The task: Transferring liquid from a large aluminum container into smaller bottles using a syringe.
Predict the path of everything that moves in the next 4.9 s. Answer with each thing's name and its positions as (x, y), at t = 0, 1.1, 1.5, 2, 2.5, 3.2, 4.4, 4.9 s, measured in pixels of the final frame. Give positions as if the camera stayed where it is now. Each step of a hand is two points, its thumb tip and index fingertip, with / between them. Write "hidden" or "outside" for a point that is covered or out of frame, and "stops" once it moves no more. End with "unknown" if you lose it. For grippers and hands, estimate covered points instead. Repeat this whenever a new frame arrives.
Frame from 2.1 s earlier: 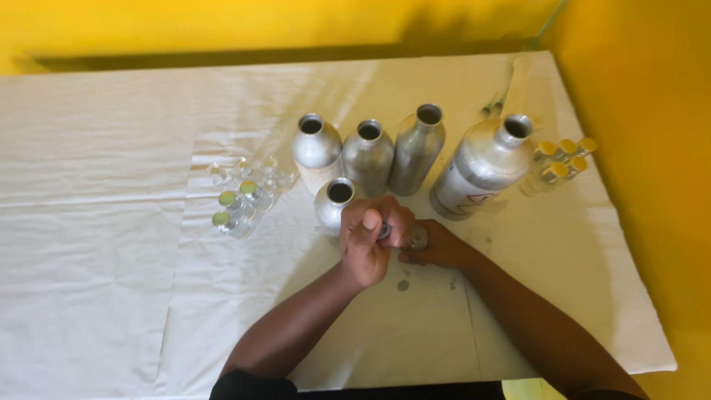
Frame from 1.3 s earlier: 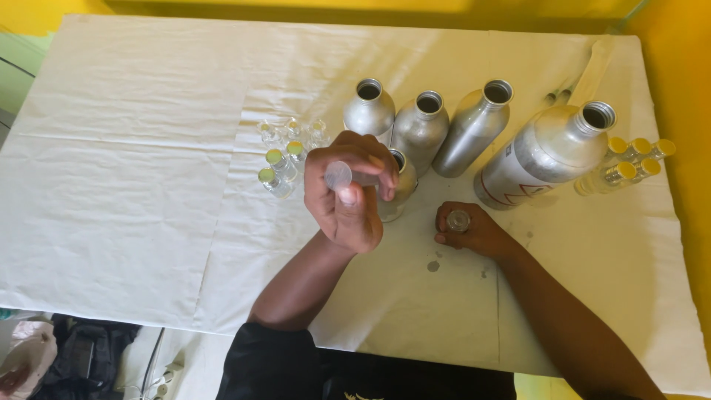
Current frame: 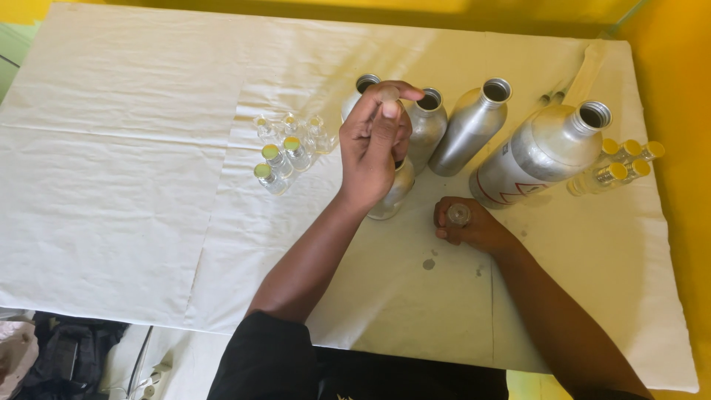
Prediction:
clear plastic syringe: (392, 117) (374, 108) (377, 111) (324, 172) (391, 184) (425, 187) (416, 173) (419, 175)
small uncapped glass bottle: (458, 218) (457, 216) (456, 217) (451, 210) (441, 207) (441, 211) stops
left hand: (389, 104)/(413, 95) (360, 100)/(393, 72) (364, 106)/(398, 74) (269, 219)/(341, 130) (346, 159)/(403, 205) (407, 153)/(430, 205) (394, 145)/(423, 192) (409, 140)/(429, 192)
right hand: (437, 231)/(443, 227) (439, 230)/(444, 226) (438, 233)/(442, 227) (437, 228)/(431, 208) (437, 225)/(438, 198) (435, 228)/(434, 200) (437, 230)/(436, 202) (435, 232)/(434, 206)

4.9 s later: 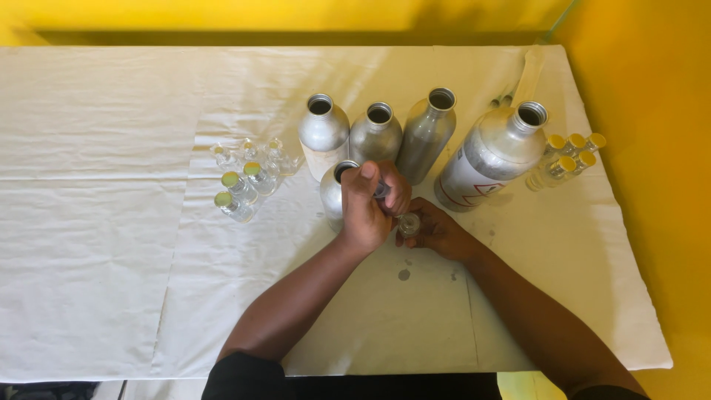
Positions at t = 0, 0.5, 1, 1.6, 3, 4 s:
clear plastic syringe: (381, 190) (379, 189) (377, 189) (376, 184) (313, 141) (329, 130)
left hand: (367, 158)/(393, 206) (367, 157)/(389, 205) (359, 158)/(393, 205) (356, 156)/(389, 200) (291, 135)/(323, 120) (310, 120)/(337, 102)

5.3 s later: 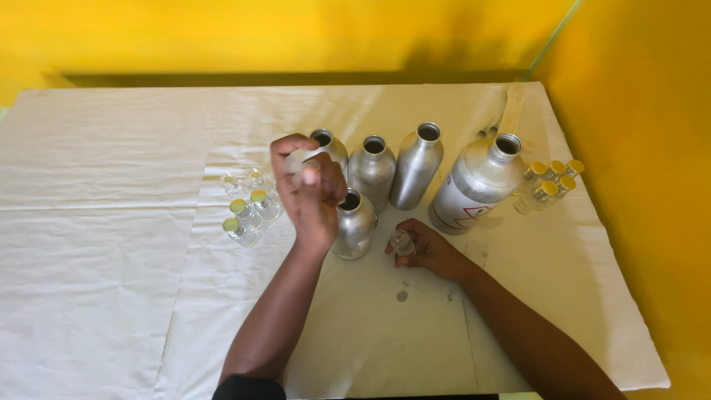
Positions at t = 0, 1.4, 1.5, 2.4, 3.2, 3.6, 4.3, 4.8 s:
clear plastic syringe: (311, 169) (380, 218) (379, 214) (376, 214) (377, 213) (377, 213) (375, 214) (307, 215)
left hand: (305, 172)/(306, 141) (361, 194)/(390, 232) (362, 191)/(388, 230) (359, 191)/(385, 231) (362, 187)/(387, 229) (363, 188)/(384, 228) (354, 186)/(386, 227) (292, 224)/(300, 202)
right hand: (399, 258)/(396, 236) (398, 264)/(393, 251) (400, 268)/(393, 250) (400, 268)/(391, 248) (400, 268)/(390, 248) (396, 266)/(388, 251) (397, 267)/(387, 249) (397, 265)/(387, 245)

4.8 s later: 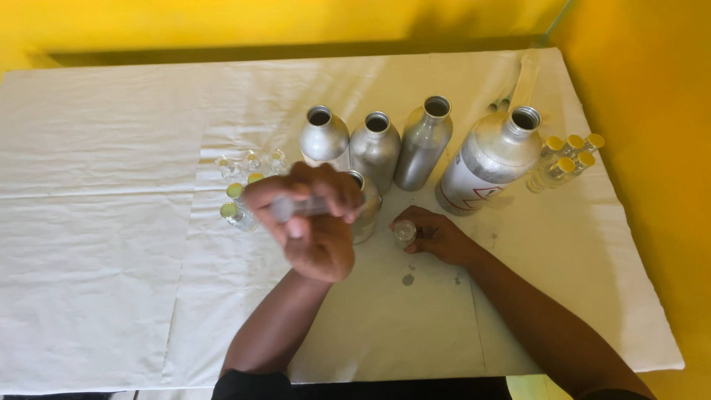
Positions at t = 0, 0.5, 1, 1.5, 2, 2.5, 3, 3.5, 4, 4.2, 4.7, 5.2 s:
clear plastic syringe: (309, 207) (335, 157) (330, 139) (320, 146) (316, 146) (273, 185) (356, 201) (380, 194) (376, 195) stops
small uncapped glass bottle: (403, 233) (403, 232) (402, 232) (402, 232) (400, 232) (406, 219) (404, 219) (402, 225) stops
left hand: (292, 217)/(300, 192) (309, 134)/(340, 126) (313, 129)/(341, 123) (299, 141)/(329, 118) (293, 141)/(324, 109) (259, 199)/(284, 160) (321, 192)/(382, 209) (363, 169)/(393, 204) (358, 167)/(391, 206) (356, 172)/(390, 208) (360, 168)/(387, 209) (359, 169)/(384, 210)
right hand: (405, 249)/(393, 229) (402, 250)/(391, 227) (403, 250)/(391, 225) (404, 250)/(392, 226) (402, 250)/(390, 223) (408, 237)/(395, 215) (407, 237)/(398, 215) (406, 238)/(396, 215) (404, 241)/(393, 221) stops

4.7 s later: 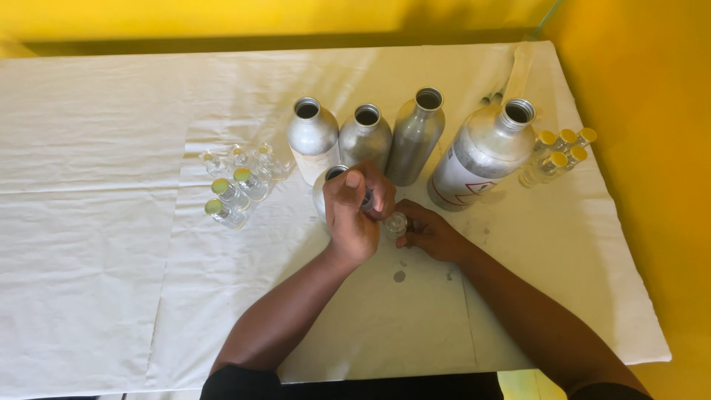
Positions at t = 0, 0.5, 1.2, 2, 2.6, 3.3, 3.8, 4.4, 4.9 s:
clear plastic syringe: (366, 198) (366, 198) (371, 200) (319, 183) (325, 128) (319, 141) (313, 138) (317, 130) (330, 140)
left hand: (352, 166)/(379, 208) (350, 167)/(376, 210) (357, 169)/(381, 210) (327, 191)/(298, 165) (313, 116)/(341, 126) (300, 131)/(332, 103) (291, 128)/(320, 87) (311, 118)/(343, 116) (346, 132)/(359, 143)

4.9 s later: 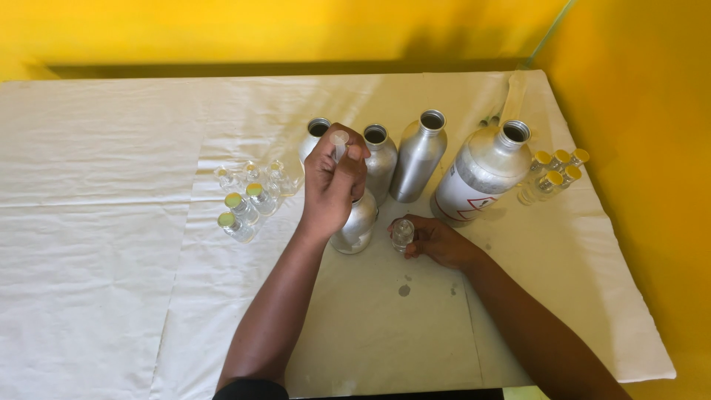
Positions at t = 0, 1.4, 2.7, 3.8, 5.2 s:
clear plastic syringe: (340, 152) (380, 209) (379, 207) (377, 207) (340, 154)
left hand: (355, 145)/(366, 156) (359, 184)/(393, 219) (365, 179)/(387, 218) (365, 181)/(386, 219) (332, 144)/(358, 154)

